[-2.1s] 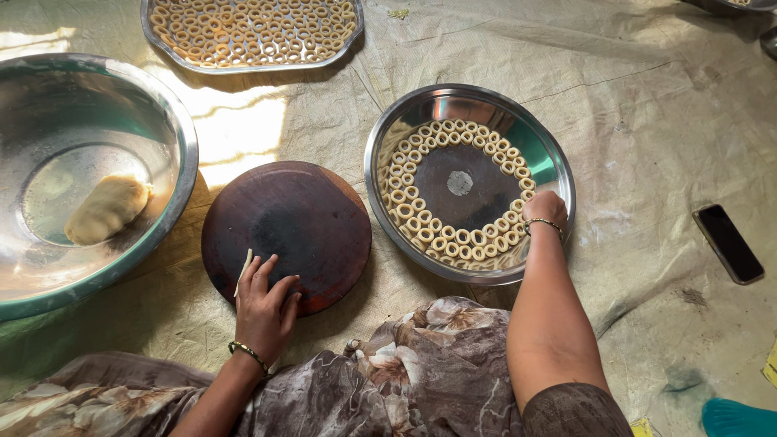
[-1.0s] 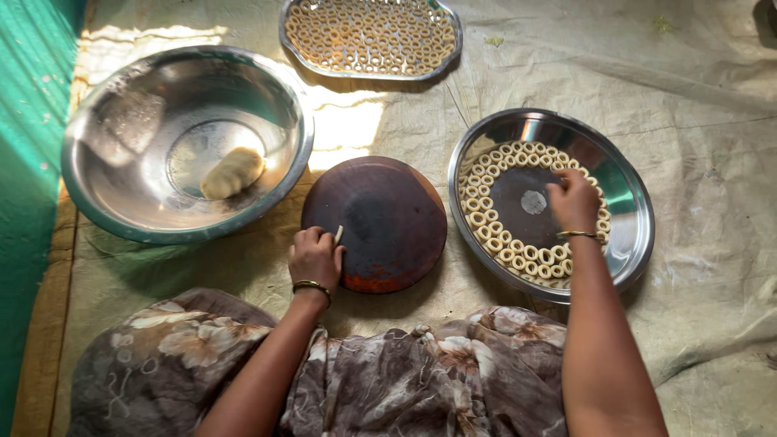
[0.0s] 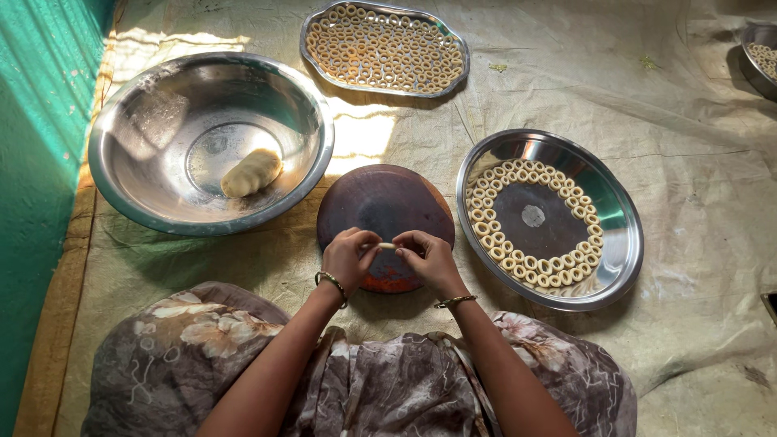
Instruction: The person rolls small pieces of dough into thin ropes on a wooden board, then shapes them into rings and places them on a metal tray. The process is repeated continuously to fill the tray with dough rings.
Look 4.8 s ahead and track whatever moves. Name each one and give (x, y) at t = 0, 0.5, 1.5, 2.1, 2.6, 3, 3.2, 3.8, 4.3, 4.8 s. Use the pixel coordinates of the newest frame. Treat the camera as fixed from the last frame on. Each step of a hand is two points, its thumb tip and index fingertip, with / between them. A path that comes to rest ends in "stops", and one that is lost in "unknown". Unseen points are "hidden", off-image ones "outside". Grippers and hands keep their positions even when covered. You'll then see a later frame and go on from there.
small piece of pale dough: (386, 246) hidden hidden (347, 270) (365, 274) (382, 278) (385, 266) (360, 242) (359, 237) (360, 232)
left hand: (377, 248)/(376, 243) (390, 243)/(366, 205) (405, 205)/(389, 170) (409, 297)/(398, 249) (406, 237)/(391, 200) (371, 273)/(379, 250) (373, 261)/(375, 260) (363, 243)/(353, 222) (370, 245)/(362, 217) (375, 245)/(369, 219)
right hand: (398, 253)/(396, 241) (417, 235)/(421, 226) (415, 232)/(418, 224) (415, 233)/(419, 226) (423, 226)/(426, 221) (418, 230)/(421, 224) (417, 231)/(420, 224) (385, 261)/(380, 243) (375, 257)/(377, 252) (379, 252)/(383, 253)

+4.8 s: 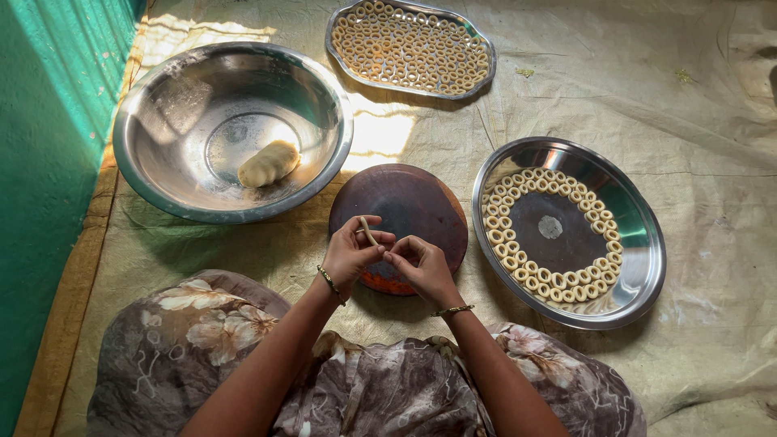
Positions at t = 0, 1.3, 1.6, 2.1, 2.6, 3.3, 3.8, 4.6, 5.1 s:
small piece of pale dough: (369, 234) (355, 226) (363, 230) (360, 231) (363, 226) (377, 238) (384, 234) (393, 242) (392, 241)
left hand: (384, 249)/(379, 221) (374, 233)/(362, 214) (377, 239)/(365, 211) (374, 236)/(364, 214) (381, 238)/(368, 213) (378, 230)/(381, 224) (369, 226)/(366, 217) (381, 232)/(380, 224) (385, 234)/(387, 230)
right hand: (387, 256)/(392, 257) (395, 248)/(391, 249) (395, 248)/(391, 249) (391, 252)/(389, 247) (392, 248)/(390, 243) (391, 246)/(390, 241) (399, 248)/(400, 236) (407, 238)/(408, 229) (400, 241)/(399, 235)

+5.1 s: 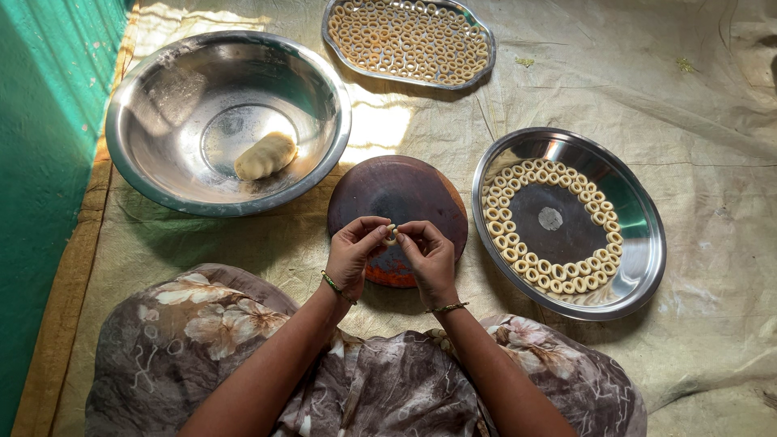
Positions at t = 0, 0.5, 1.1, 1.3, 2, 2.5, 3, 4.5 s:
left hand: (385, 228)/(386, 225) (393, 233)/(394, 229) (386, 231)/(388, 230) (384, 233)/(385, 225) (391, 243)/(391, 244) (384, 232)/(386, 238) (383, 230)/(388, 237) (377, 229)/(383, 232)
right hand: (399, 235)/(398, 230) (397, 236)/(408, 220) (398, 239)/(409, 217) (392, 245)/(404, 217) (399, 239)/(409, 213) (403, 235)/(409, 215) (403, 234)/(408, 217) (401, 234)/(400, 228)

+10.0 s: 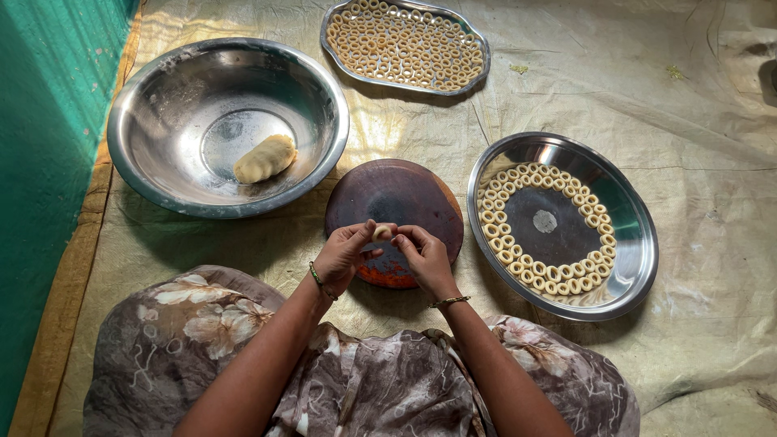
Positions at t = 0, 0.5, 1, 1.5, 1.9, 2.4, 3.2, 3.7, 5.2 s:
right hand: (398, 237)/(392, 234) (399, 237)/(400, 223) (400, 237)/(404, 220) (400, 238)/(404, 222) (400, 239)/(403, 221) (399, 239)/(403, 222) (398, 239)/(400, 225) (398, 239)/(401, 226) (396, 241)/(395, 233)

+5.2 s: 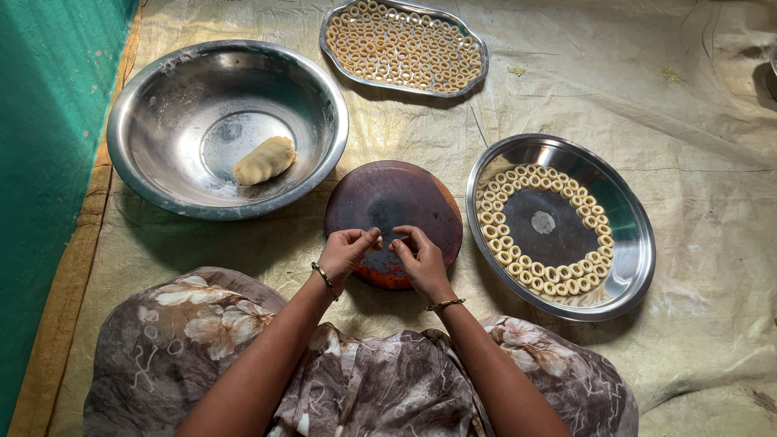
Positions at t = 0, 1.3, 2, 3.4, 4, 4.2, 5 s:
small piece of pale dough: (378, 240) (375, 233) (377, 234) (395, 233) (406, 232) (430, 216) hidden
left hand: (376, 232)/(380, 245) (370, 226)/(378, 237) (375, 228)/(379, 237) (382, 230)/(399, 236) (391, 239)/(394, 238) (387, 241)/(387, 239) (378, 249)/(379, 245)
right hand: (395, 242)/(394, 233) (396, 244)/(392, 237) (394, 244)/(391, 238) (393, 243)/(399, 235) (413, 235)/(411, 234) (436, 222)/(436, 219) (620, 257)/(619, 256)

